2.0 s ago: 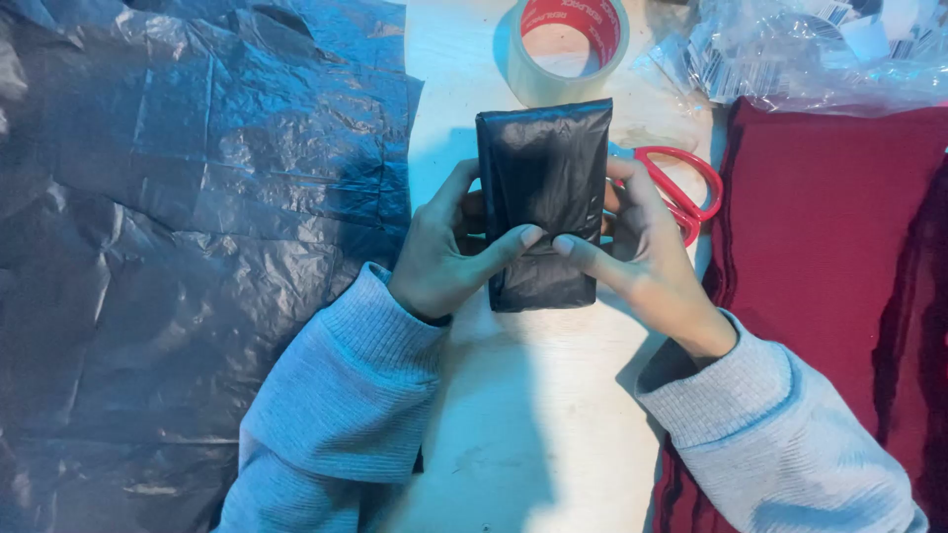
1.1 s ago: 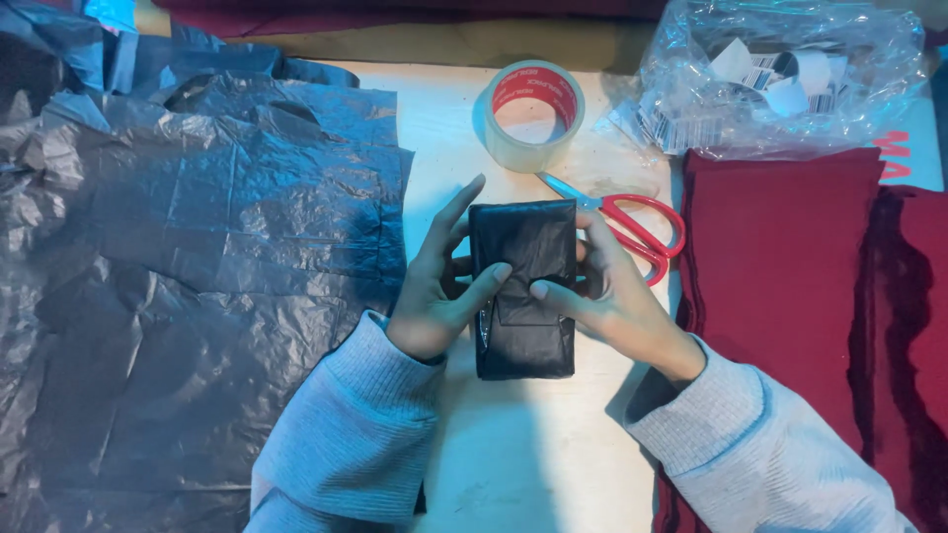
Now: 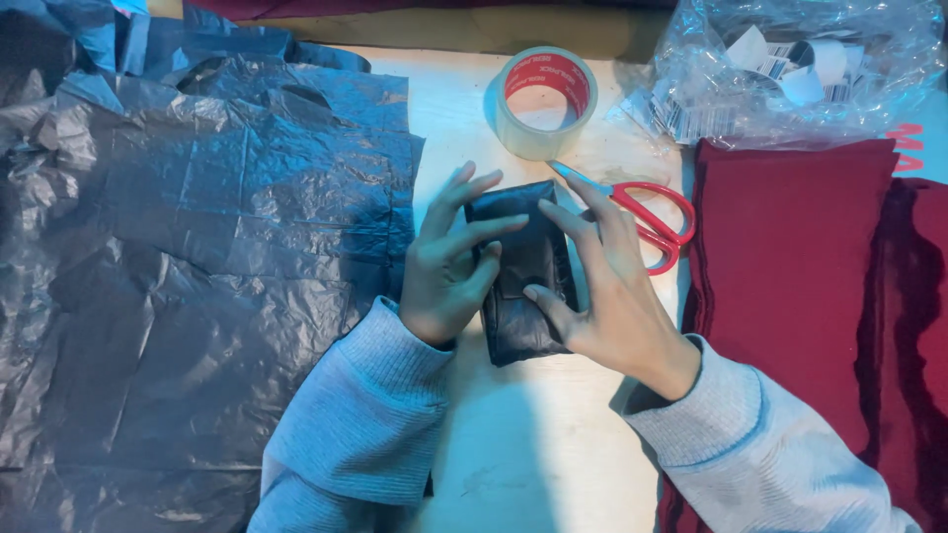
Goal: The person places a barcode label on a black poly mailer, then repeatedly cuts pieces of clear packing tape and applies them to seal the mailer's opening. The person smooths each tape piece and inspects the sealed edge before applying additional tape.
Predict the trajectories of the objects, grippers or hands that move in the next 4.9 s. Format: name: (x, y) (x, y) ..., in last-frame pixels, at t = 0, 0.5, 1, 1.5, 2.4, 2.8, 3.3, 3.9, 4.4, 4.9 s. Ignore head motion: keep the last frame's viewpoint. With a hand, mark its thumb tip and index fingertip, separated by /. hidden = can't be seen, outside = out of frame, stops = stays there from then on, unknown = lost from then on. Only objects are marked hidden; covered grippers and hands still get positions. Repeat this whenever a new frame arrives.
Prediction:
black poly mailer package: (521, 272) (534, 275) (540, 287) (537, 292) (531, 289) (534, 283) (528, 277) stops
white barcode label: hidden hidden (792, 87) (659, 87) (685, 101) (535, 235) (517, 238) (520, 235) (505, 241) (496, 239)
left hand: (493, 242)/(520, 225) (530, 261)/(531, 236) (533, 274)/(535, 244) (533, 268)/(537, 253) (532, 274)/(530, 253) (541, 307)/(498, 276) (529, 256)/(524, 246) (523, 255)/(496, 210) (522, 246)/(520, 200) (515, 250)/(512, 209)
right hand: (526, 288)/(544, 205) (574, 250)/(572, 230) (770, 100)/(777, 69) (667, 92)/(676, 102) (694, 105)/(684, 112) (547, 239)/(556, 236) (528, 254)/(530, 242) (552, 241)/(552, 239) (544, 252)/(531, 253) (536, 251)/(520, 250)

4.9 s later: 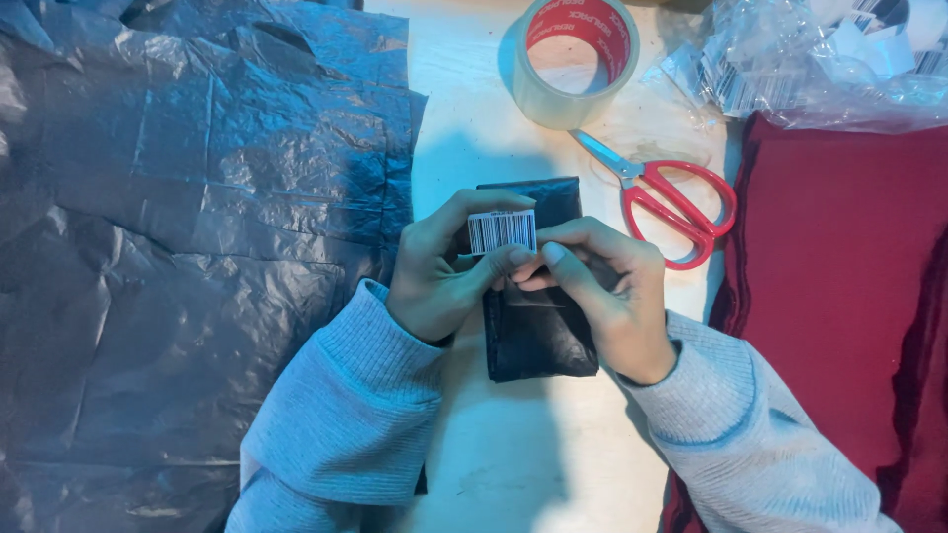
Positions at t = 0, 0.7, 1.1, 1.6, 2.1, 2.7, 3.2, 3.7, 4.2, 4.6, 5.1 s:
black poly mailer package: (536, 281) (534, 278) (530, 279) (530, 281) (531, 281) (532, 294) (551, 283) (583, 243) (577, 219) (508, 204) (528, 200)
white barcode label: (502, 232) (481, 223) (473, 217) (485, 226) (540, 212) (596, 195) hidden hidden hidden (606, 205) (606, 205)
left hand: (525, 248)/(524, 199) (495, 213)/(509, 191) (498, 207)/(500, 192) (509, 217)/(499, 184) (535, 248)/(516, 188) (543, 282)/(503, 156) (544, 326)/(485, 156) (532, 286)/(586, 257) (549, 304)/(566, 276) (478, 249)/(458, 211) (511, 224)/(457, 141)
right hand: (549, 249)/(529, 245) (531, 250)/(520, 241) (501, 338)/(506, 277) (509, 308)/(537, 281) (581, 211)/(580, 224) (622, 197)/(637, 227) (570, 236)/(596, 234) (621, 196)/(632, 187) (599, 235)/(625, 161) (628, 235)/(663, 152) (587, 212)/(608, 177)

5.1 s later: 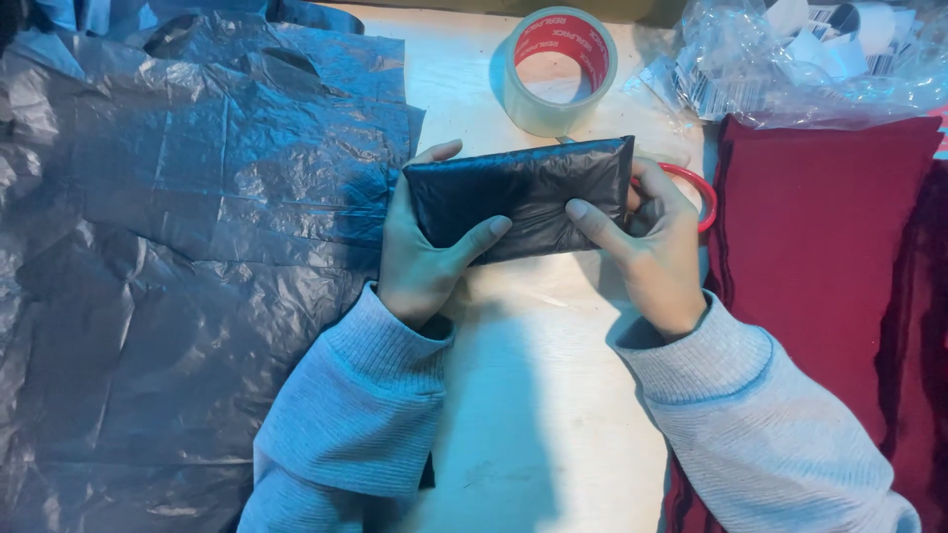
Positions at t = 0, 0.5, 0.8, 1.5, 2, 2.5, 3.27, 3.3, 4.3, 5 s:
black poly mailer package: (520, 200) (520, 205) (531, 205) (515, 272) (516, 223) (515, 223) (567, 184) (567, 183) (480, 156) (450, 141)
white barcode label: (584, 189) (584, 189) (584, 189) (584, 189) (584, 189) (584, 189) hidden hidden (576, 197) (567, 204)
left hand: (505, 222)/(452, 148) (369, 183)/(443, 143) (516, 248)/(441, 141) (481, 209)/(469, 159) (483, 235)/(445, 140) (500, 251)/(451, 137) (514, 264)/(496, 154) (522, 268)/(496, 153) (416, 185)/(374, 138) (392, 179)/(348, 147)
right hand: (574, 209)/(593, 176) (626, 171)/(604, 160) (638, 166)/(628, 211) (548, 302)/(546, 271) (528, 268)/(528, 222) (525, 266)/(529, 213) (537, 247)/(548, 193) (534, 247)/(545, 193) (579, 206)/(582, 194) (578, 210)/(564, 203)

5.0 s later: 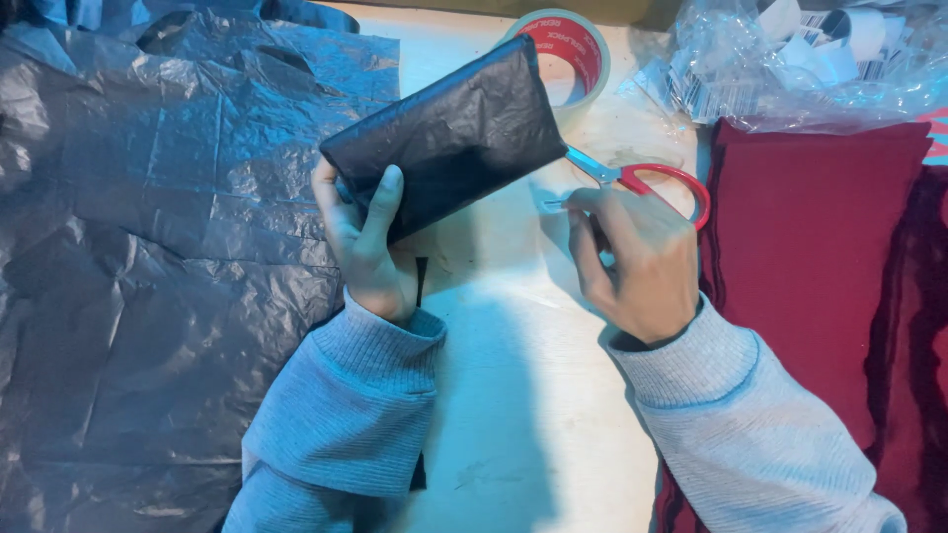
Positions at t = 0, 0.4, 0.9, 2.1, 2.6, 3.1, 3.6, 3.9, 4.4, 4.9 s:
black poly mailer package: (447, 141) (522, 206) (527, 211) (501, 174) (497, 202) (562, 203) (534, 237) (519, 269) (525, 211) (518, 250)
white barcode label: (563, 204) (545, 231) (540, 219) (590, 226) hidden hidden hidden (556, 175) stops
left hand: (389, 178)/(345, 146) (465, 219)/(424, 148) (470, 218)/(451, 158) (359, 175)/(418, 136) (452, 215)/(417, 146) (523, 268)/(545, 224) (491, 251)/(426, 146) (510, 260)/(454, 131) (421, 204)/(381, 119) (500, 220)/(460, 146)
right hand: (574, 211)/(561, 204) (555, 231)/(565, 219) (544, 218)/(545, 206) (621, 191)/(606, 184) (604, 183)/(600, 207) (578, 240)/(609, 155) (549, 252)/(586, 164) (530, 281)/(550, 163) (573, 232)/(600, 157) (528, 252)/(576, 152)

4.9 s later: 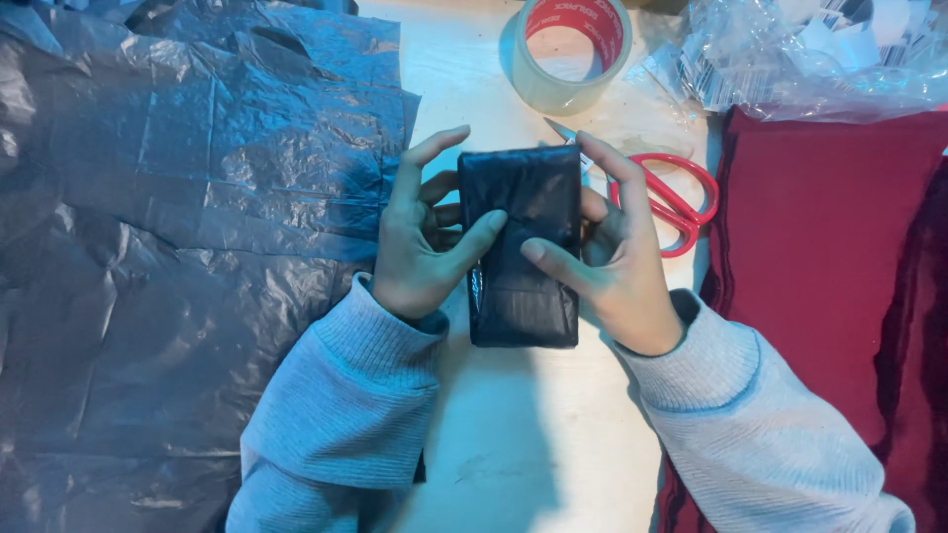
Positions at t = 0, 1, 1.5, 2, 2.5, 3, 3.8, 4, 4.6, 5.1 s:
roll of clear packing tape: (570, 49) (559, 72) (526, 218) (495, 230) (507, 230) stops
left hand: (503, 214)/(463, 136) (504, 225)/(512, 191) (530, 292)/(471, 154) (505, 280)/(515, 198) (523, 291)/(522, 210) (522, 291)/(523, 208) (501, 282)/(545, 246) (497, 280)/(541, 248) (491, 282)/(533, 271) (479, 261)/(529, 276)
right hand: (533, 248)/(583, 143) (595, 133)/(559, 45) (540, 271)/(562, 252) (562, 283)/(539, 255) (571, 270)/(551, 260) (575, 268)/(556, 276) (559, 279)/(547, 256) (557, 282)/(552, 263) (550, 287)/(551, 275) (544, 286)/(547, 276)

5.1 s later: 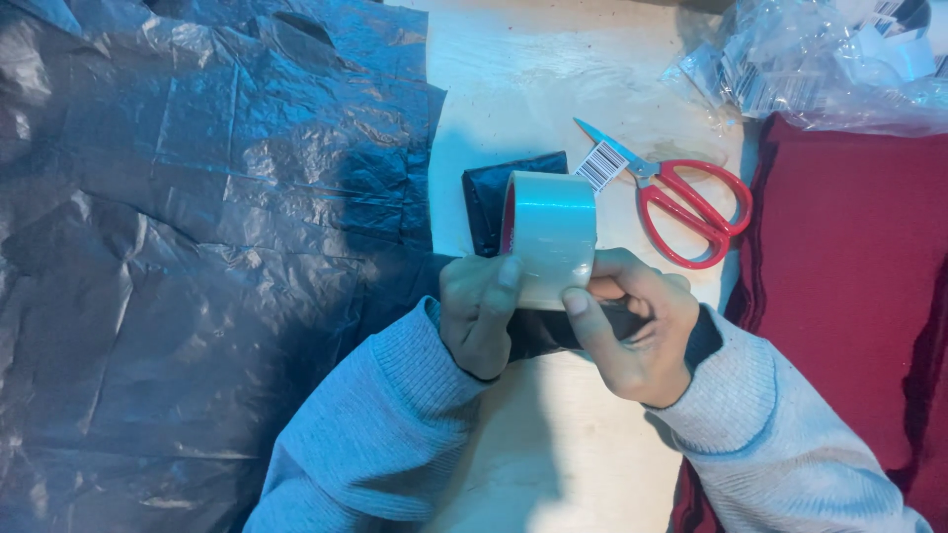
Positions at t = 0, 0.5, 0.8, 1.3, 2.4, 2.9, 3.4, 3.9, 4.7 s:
left hand: (510, 268)/(559, 285) (539, 272)/(553, 303) (534, 267)/(559, 295) (525, 260)/(545, 291) (523, 273)/(557, 291) (541, 279)/(575, 258) (515, 264)/(560, 272) (587, 302)/(514, 186) (592, 310)/(554, 200)
right hand: (572, 295)/(575, 284) (570, 293)/(568, 280) (566, 293)/(563, 277) (568, 296)/(564, 279) (550, 296)/(550, 285) (564, 301)/(560, 278) (557, 320)/(567, 282) (600, 277)/(595, 275) (627, 251)/(607, 294)

